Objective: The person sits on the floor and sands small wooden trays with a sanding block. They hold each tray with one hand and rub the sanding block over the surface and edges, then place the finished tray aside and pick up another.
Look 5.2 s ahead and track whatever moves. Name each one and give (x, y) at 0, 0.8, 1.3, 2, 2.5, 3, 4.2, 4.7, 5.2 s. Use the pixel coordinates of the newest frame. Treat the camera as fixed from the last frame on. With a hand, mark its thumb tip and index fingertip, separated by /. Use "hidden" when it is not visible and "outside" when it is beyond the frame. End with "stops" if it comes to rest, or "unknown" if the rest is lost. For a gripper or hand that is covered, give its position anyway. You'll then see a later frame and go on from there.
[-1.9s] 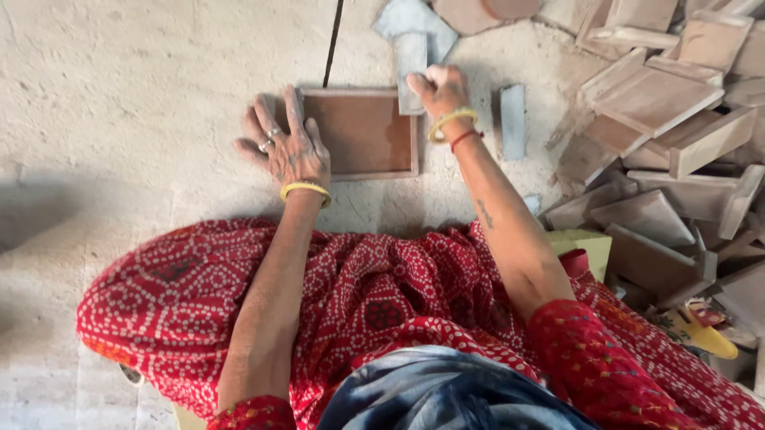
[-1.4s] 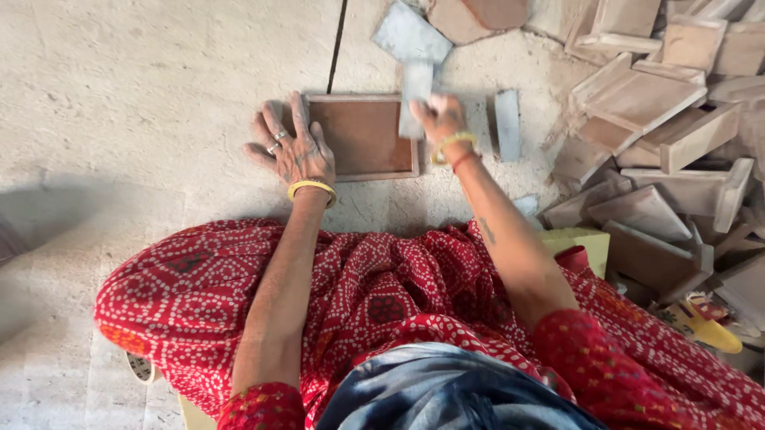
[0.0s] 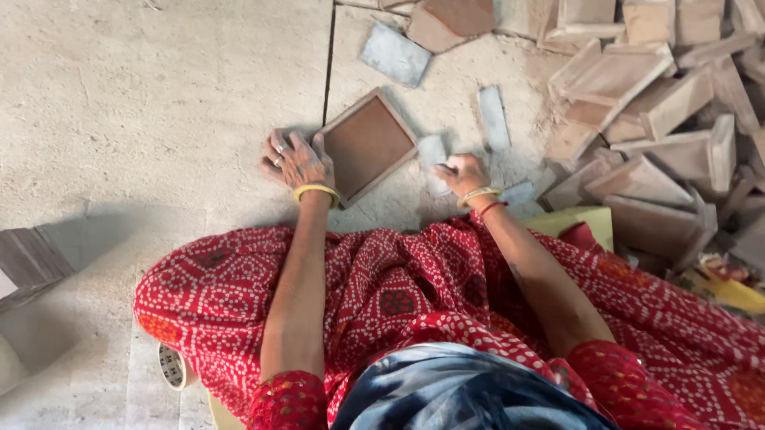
brown wooden tray: (362, 146) (333, 161) (335, 163) (334, 164) (339, 170) (343, 181) (350, 168) (354, 166) (357, 166)
grey sanding block: (434, 165) (404, 158) (366, 159) (352, 148) (360, 149) (355, 152) (381, 177) (400, 199) (401, 200)
left hand: (316, 135)/(296, 138) (332, 138)/(309, 135) (311, 110)/(292, 92) (312, 115)/(298, 101) (319, 116)/(309, 108) (323, 125)/(316, 120) (330, 118)/(318, 116) (330, 121)/(316, 109) (333, 123)/(321, 116)
right hand: (429, 166)/(443, 169) (400, 163)/(408, 158) (358, 153)/(353, 146) (346, 143)/(348, 142) (348, 140)/(360, 140) (346, 136)/(345, 132) (364, 165)/(360, 161) (399, 193)/(393, 172) (391, 185)/(386, 183)

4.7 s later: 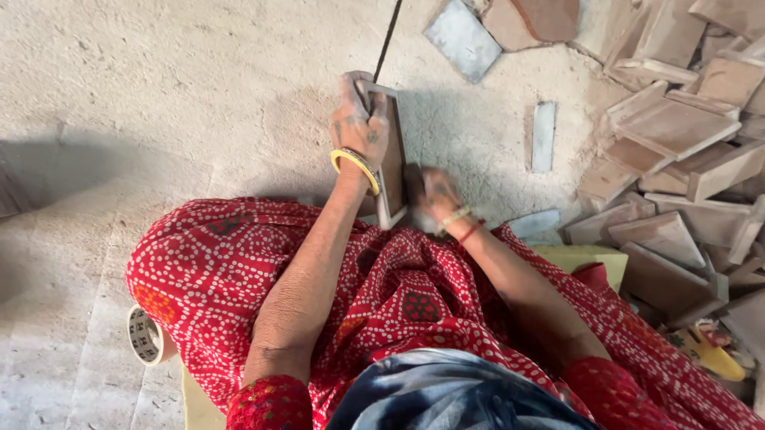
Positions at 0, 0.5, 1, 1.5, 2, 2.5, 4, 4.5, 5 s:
brown wooden tray: (387, 155) (391, 156) (383, 147) (360, 94) (365, 125) (377, 126) (384, 55) (384, 101) (372, 119)
grey sanding block: (416, 195) (420, 198) (416, 181) (439, 177) (410, 160) (406, 144) (443, 108) (421, 130) (403, 133)
left hand: (373, 100)/(361, 82) (377, 104)/(364, 91) (366, 99)/(355, 83) (376, 137)/(332, 89) (350, 73)/(350, 61) (374, 73)/(368, 63) (404, 43)/(388, 31) (395, 56)/(386, 48) (368, 71)/(359, 55)
right hand: (416, 188)/(415, 165) (413, 181)/(407, 177) (415, 174)/(411, 157) (434, 152)/(436, 172) (399, 143)/(398, 147) (400, 127)/(394, 128) (427, 114)/(416, 98) (408, 121)/(409, 122) (398, 132)/(397, 124)

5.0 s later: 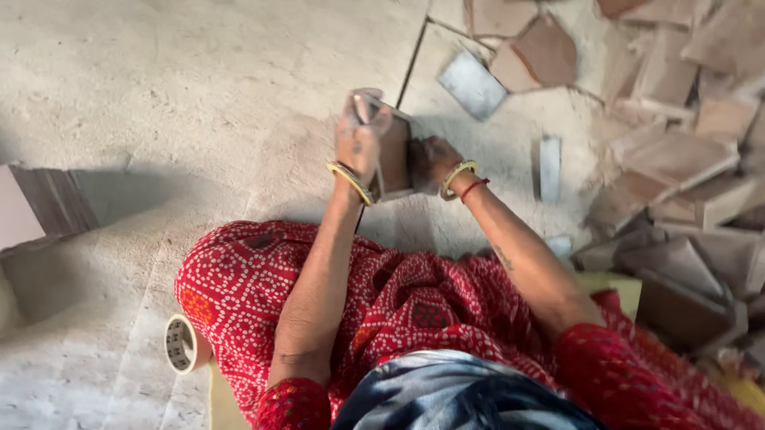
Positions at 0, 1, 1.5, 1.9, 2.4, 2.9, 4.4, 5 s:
brown wooden tray: (390, 152) (398, 180) (406, 182) (408, 183) (407, 184) (407, 183) (387, 138) (408, 163)
grey sanding block: (418, 165) (421, 187) (422, 192) (427, 192) (430, 211) (427, 196) (445, 199) (437, 202)
left hand: (386, 110)/(379, 97) (392, 117)/(384, 104) (404, 120)/(396, 113) (403, 120)/(394, 113) (404, 121)/(396, 117) (405, 122)/(395, 117) (382, 139)/(350, 112) (396, 135)/(389, 101)
right hand: (414, 164)/(413, 157) (424, 182)/(429, 182) (424, 179)/(424, 174) (426, 182)/(423, 164) (437, 201)/(429, 199) (427, 186)/(420, 169) (441, 181)/(446, 200) (431, 186)/(431, 192)

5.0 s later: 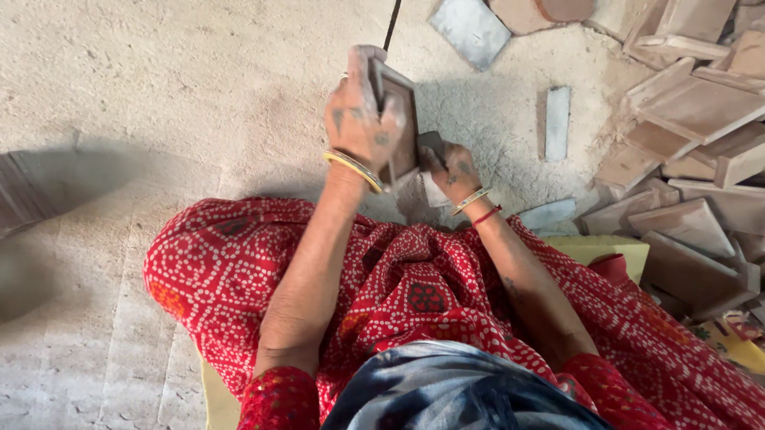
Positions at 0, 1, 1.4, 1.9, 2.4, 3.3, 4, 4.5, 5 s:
brown wooden tray: (398, 124) (404, 129) (406, 126) (405, 123) (405, 123) (406, 127) (408, 135) (404, 140) (401, 140)
grey sanding block: (433, 165) (429, 160) (422, 126) (424, 128) (454, 122) (443, 108) (458, 152) (448, 161) (441, 123)
left hand: (383, 92)/(373, 51) (401, 97)/(387, 61) (403, 96)/(392, 59) (405, 96)/(398, 59) (403, 93)/(389, 58) (406, 95)/(395, 59) (405, 99)/(394, 66) (399, 111)/(385, 76) (394, 111)/(380, 73)
right hand: (425, 148)/(426, 154) (421, 146)/(421, 151) (416, 107)/(418, 108) (417, 112)/(417, 107) (443, 125)/(446, 130) (432, 128)/(440, 136) (426, 153)/(427, 153) (425, 159)/(421, 152) (417, 129)/(419, 125)

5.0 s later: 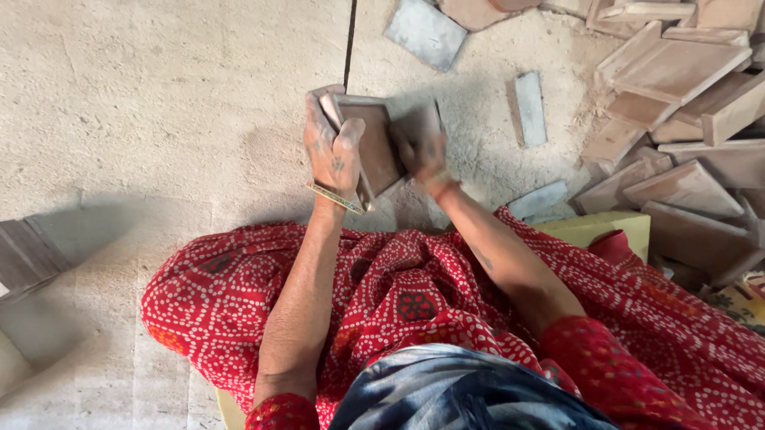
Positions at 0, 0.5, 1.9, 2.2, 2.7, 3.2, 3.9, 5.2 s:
brown wooden tray: (371, 149) (372, 145) (365, 143) (353, 94) (367, 136) (380, 141) stops
grey sanding block: (417, 125) (425, 140) (408, 96) (485, 135) (435, 156) (411, 89) (423, 143) (434, 165)
left hand: (357, 123)/(339, 90) (359, 123)/(344, 90) (337, 112)/(320, 82) (336, 129)/(316, 98) (350, 83)/(323, 70) (371, 85)/(349, 62) (367, 90)/(357, 81) (362, 70)/(357, 80)
right hand: (395, 136)/(396, 131) (404, 136)/(403, 131) (383, 113)/(396, 97) (447, 119)/(443, 113) (405, 160)/(406, 155) (389, 104)/(389, 83) (403, 144)/(391, 123) (412, 168)/(405, 149)

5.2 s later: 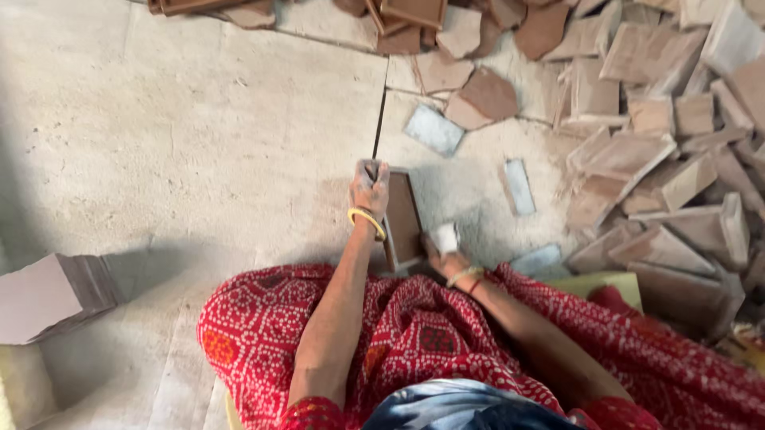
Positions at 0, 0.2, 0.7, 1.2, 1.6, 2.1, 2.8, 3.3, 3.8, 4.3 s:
brown wooden tray: (399, 219) (393, 186) (384, 200) (400, 199) (396, 201) (397, 201) (402, 185) (406, 193) (399, 206) (364, 210)
grey sanding block: (442, 239) (471, 224) (451, 223) (430, 193) (436, 224) (432, 223) (472, 209) (481, 174) (409, 180) (387, 187)
left hand: (386, 159)/(380, 167) (366, 163)/(359, 158) (364, 167)/(350, 159) (394, 163)/(380, 157) (384, 170)/(376, 160) (382, 171)/(374, 160) (383, 178)/(376, 163) (387, 201)/(387, 189) (388, 205)/(393, 194) (370, 216)/(371, 200)
right hand: (423, 241)/(417, 225) (434, 221)/(438, 207) (421, 223)/(422, 226) (418, 204)/(407, 180) (428, 228)/(415, 210) (423, 233)/(418, 207) (435, 210)/(432, 207) (474, 198)/(469, 192) (436, 205)/(427, 178) (392, 214)/(396, 171)

